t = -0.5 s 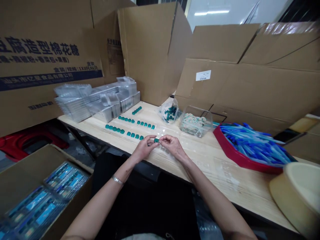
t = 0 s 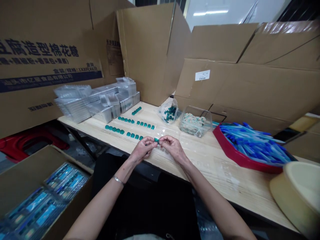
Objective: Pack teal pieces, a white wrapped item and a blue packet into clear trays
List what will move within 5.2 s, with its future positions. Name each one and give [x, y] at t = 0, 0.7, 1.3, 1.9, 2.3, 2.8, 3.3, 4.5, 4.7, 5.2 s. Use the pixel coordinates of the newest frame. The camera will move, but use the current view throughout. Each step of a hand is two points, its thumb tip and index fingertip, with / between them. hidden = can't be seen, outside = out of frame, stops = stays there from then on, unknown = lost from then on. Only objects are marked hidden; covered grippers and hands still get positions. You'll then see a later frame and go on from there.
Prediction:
teal plastic piece: [156, 140] [158, 142] [157, 141] [158, 131] stops
small handful of teal pieces: hidden hidden hidden [143, 152] [143, 148] [146, 148] hidden [150, 143] [150, 143] hidden
left hand: [157, 143]/[154, 142] [156, 141]/[155, 144] [153, 141]/[155, 142] [151, 142]/[153, 142] [145, 137]/[149, 139] [140, 132]/[152, 138] [156, 138]/[155, 138] [157, 141]/[157, 138] stops
right hand: [159, 142]/[160, 142] [161, 143]/[158, 139] [160, 142]/[158, 139] [158, 130]/[158, 131] [157, 131]/[158, 130] [147, 151]/[144, 149] [157, 137]/[157, 136] [160, 140]/[157, 141] [159, 141]/[156, 140] [159, 142]/[158, 144]

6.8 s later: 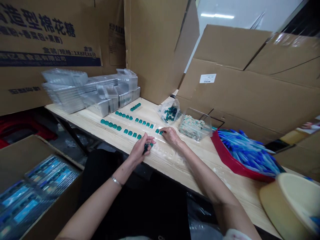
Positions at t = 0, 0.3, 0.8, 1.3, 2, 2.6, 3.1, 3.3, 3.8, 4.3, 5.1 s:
teal plastic piece: hidden hidden [154, 143] [160, 139] [160, 141] [160, 141] [159, 142] [161, 144] [167, 134] stops
small handful of teal pieces: [146, 147] [147, 147] [151, 147] hidden hidden [152, 144] [150, 145] [152, 144] hidden hidden [151, 145]
left hand: [149, 135]/[154, 139] [143, 131]/[153, 137] [152, 133]/[158, 139] [160, 139]/[159, 141] [160, 141]/[161, 140] [158, 144]/[162, 141] [157, 144]/[160, 140] [159, 144]/[160, 142] [157, 150]/[158, 150] [156, 149]/[158, 150] [149, 134]/[155, 137]
right hand: [163, 133]/[159, 131] [152, 145]/[149, 143] [157, 145]/[156, 142] [163, 140]/[162, 137] [163, 141]/[160, 139] [162, 144]/[158, 140] [162, 143]/[159, 140] [163, 144]/[161, 141] [169, 133]/[166, 134] [167, 134]/[165, 136] [155, 147]/[153, 144]

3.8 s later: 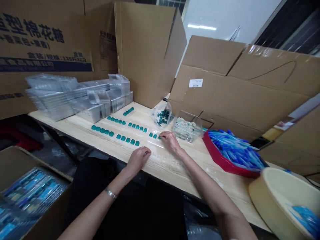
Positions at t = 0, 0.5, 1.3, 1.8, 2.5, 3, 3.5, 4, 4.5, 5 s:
teal plastic piece: hidden hidden hidden [154, 157] [160, 157] [165, 157] [166, 155] [163, 157] [164, 155] [164, 138]
left hand: [150, 154]/[151, 154] [150, 153]/[151, 154] [141, 138]/[148, 141] [149, 143]/[149, 142] [154, 156]/[154, 154] [161, 158]/[159, 158] [162, 156]/[162, 155] [162, 158]/[164, 156] [161, 156]/[161, 153] [157, 156]/[158, 156]
right hand: [162, 136]/[159, 137] [160, 137]/[158, 139] [148, 151]/[146, 148] [157, 146]/[156, 145] [163, 174]/[160, 171] [166, 158]/[164, 156] [168, 158]/[165, 152] [164, 160]/[160, 155] [166, 155]/[163, 152] [166, 139]/[162, 137]

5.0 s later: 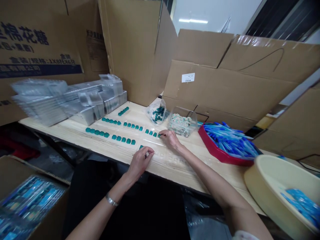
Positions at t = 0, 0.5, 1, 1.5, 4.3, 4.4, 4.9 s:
teal plastic piece: [147, 154] [144, 149] [147, 147] [154, 144] [163, 138] stops
left hand: [153, 153]/[154, 153] [140, 138]/[147, 141] [142, 136]/[150, 138] [153, 147]/[152, 143] unknown
right hand: [162, 136]/[158, 134] [157, 138]/[155, 136] [149, 151]/[145, 147] [156, 146]/[155, 146] unknown

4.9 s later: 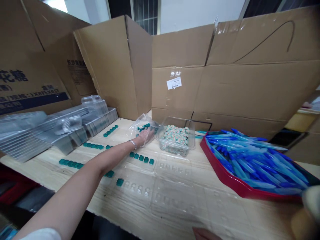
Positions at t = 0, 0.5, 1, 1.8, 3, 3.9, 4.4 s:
large handful of teal pieces: [145, 128] [139, 131] [139, 177] [141, 207] outside [98, 212] [104, 216]
teal plastic piece: hidden hidden hidden [147, 186] [119, 190] hidden hidden
teal plastic piece: hidden hidden hidden hidden hidden [100, 203] [118, 190]
left hand: [153, 136]/[154, 134] [141, 125]/[143, 127] [138, 164]/[142, 172] [146, 189]/[149, 184] [100, 214]/[107, 216] [102, 190]/[108, 193] [109, 193]/[117, 190]

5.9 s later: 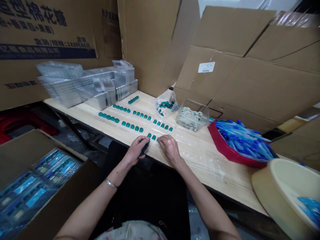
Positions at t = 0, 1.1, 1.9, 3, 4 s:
large handful of teal pieces: [145, 148] [153, 146] [153, 150] [147, 151] [154, 147]
left hand: [150, 137]/[149, 140] [157, 135]/[158, 138] [161, 139]/[161, 140] [155, 142]/[155, 142] [158, 136]/[159, 139]
right hand: [159, 140]/[157, 141] [162, 138]/[161, 138] [164, 139]/[165, 138] [166, 139]/[163, 138] [159, 145]/[157, 143]

